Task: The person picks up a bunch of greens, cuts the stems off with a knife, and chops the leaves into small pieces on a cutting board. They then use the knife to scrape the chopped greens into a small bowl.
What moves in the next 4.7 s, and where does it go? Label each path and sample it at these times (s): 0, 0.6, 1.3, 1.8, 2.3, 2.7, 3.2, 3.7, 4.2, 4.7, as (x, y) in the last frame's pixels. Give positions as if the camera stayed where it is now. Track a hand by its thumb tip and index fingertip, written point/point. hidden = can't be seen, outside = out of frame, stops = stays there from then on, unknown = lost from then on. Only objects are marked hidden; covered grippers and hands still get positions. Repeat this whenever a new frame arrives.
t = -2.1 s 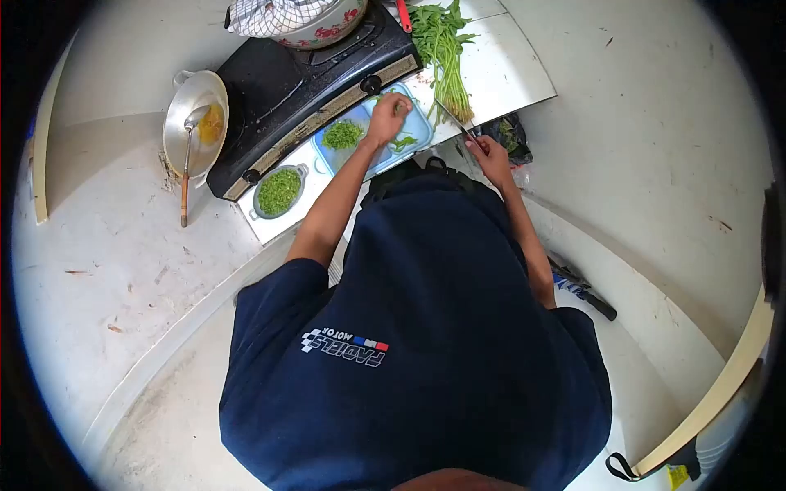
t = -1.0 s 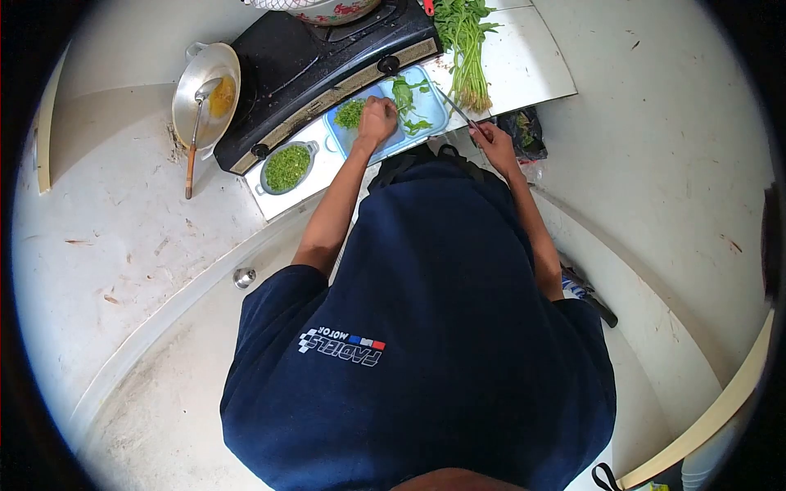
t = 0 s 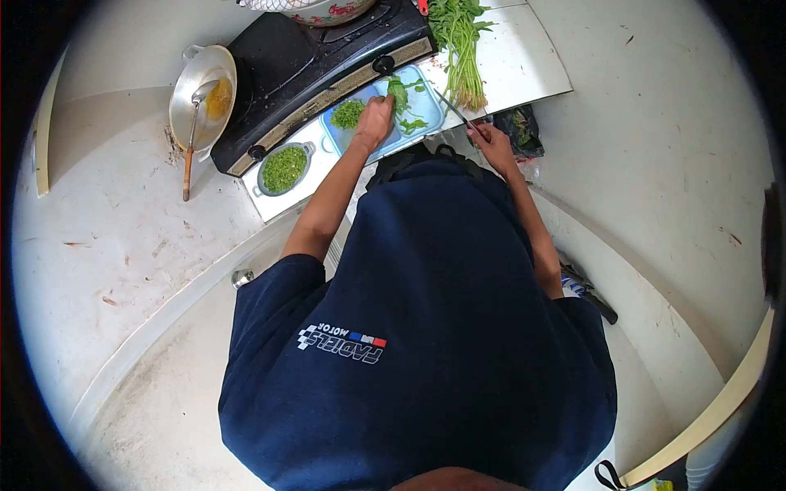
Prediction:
red-handled kitchen knife: (461, 115) (462, 114) (416, 57) (412, 67) (371, 90) (334, 95) (309, 118) (326, 108) (352, 88) (370, 126)
small bunch of leafy green sprigs: (395, 96) (393, 96) (406, 100) (395, 110) (368, 129) (329, 147) (304, 171) (317, 162) (339, 154) (344, 152)
left hand: (389, 111)/(390, 104) (386, 94)/(384, 90) (404, 93)/(403, 82) (384, 105)/(391, 94) (359, 115)/(365, 112) (325, 135)/(333, 132) (304, 155)/(312, 153) (316, 147)/(324, 145) (339, 140)/(348, 137) (342, 159)/(342, 151)
right hand: (470, 131)/(473, 133) (471, 131)/(474, 133) (422, 94)/(431, 80) (404, 102)/(415, 94) (369, 126)/(381, 117) (328, 133)/(335, 121) (300, 148)/(310, 139) (315, 142)/(325, 135) (343, 125)/(355, 114) (379, 138)/(391, 140)

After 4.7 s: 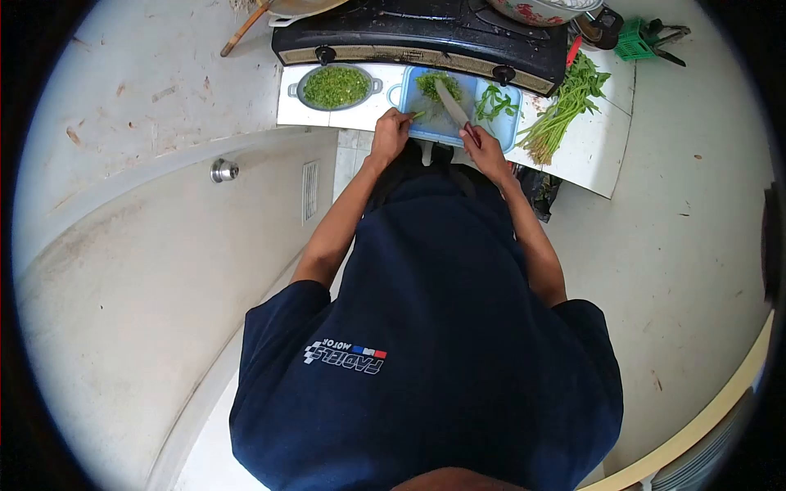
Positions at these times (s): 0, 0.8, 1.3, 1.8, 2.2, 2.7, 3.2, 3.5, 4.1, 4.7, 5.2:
red-handled kitchen knife: (459, 115) (451, 133) (453, 134) (451, 130) (445, 131) (444, 126) stops
right hand: (461, 133)/(466, 139) (455, 146)/(465, 142) (460, 146)/(468, 141) (458, 142)/(466, 139) (453, 144)/(461, 139) (452, 142)/(461, 139) (446, 139)/(455, 136) stops

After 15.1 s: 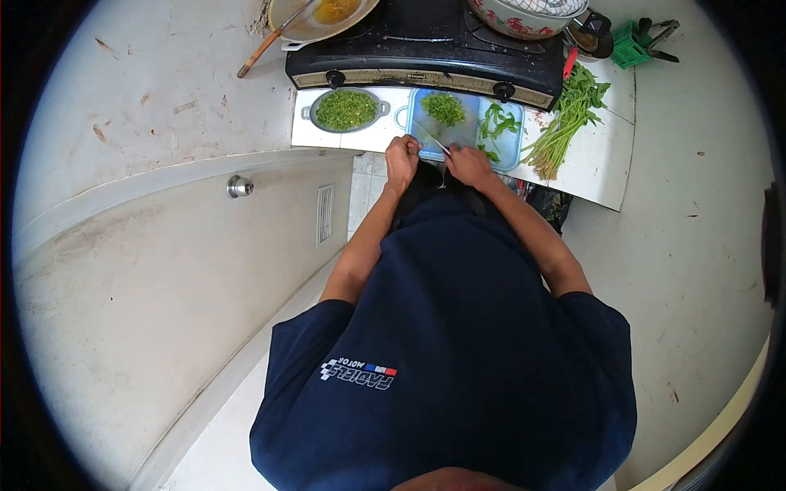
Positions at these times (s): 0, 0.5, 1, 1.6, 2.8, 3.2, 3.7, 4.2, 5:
small bunch of leafy green sprigs: (413, 145) (412, 143) (412, 145) (422, 130) (417, 130) stops
left hand: (415, 145)/(415, 144) (418, 151)/(419, 147) (415, 151)/(417, 148) (421, 135)/(423, 131) stops
right hand: (448, 157)/(456, 155) (439, 163)/(449, 158) (442, 160)/(450, 158) (450, 149)/(459, 148) (439, 156)/(451, 157) (433, 155)/(446, 157) (438, 151)/(450, 154) (428, 150)/(440, 153) (431, 154)/(443, 156)

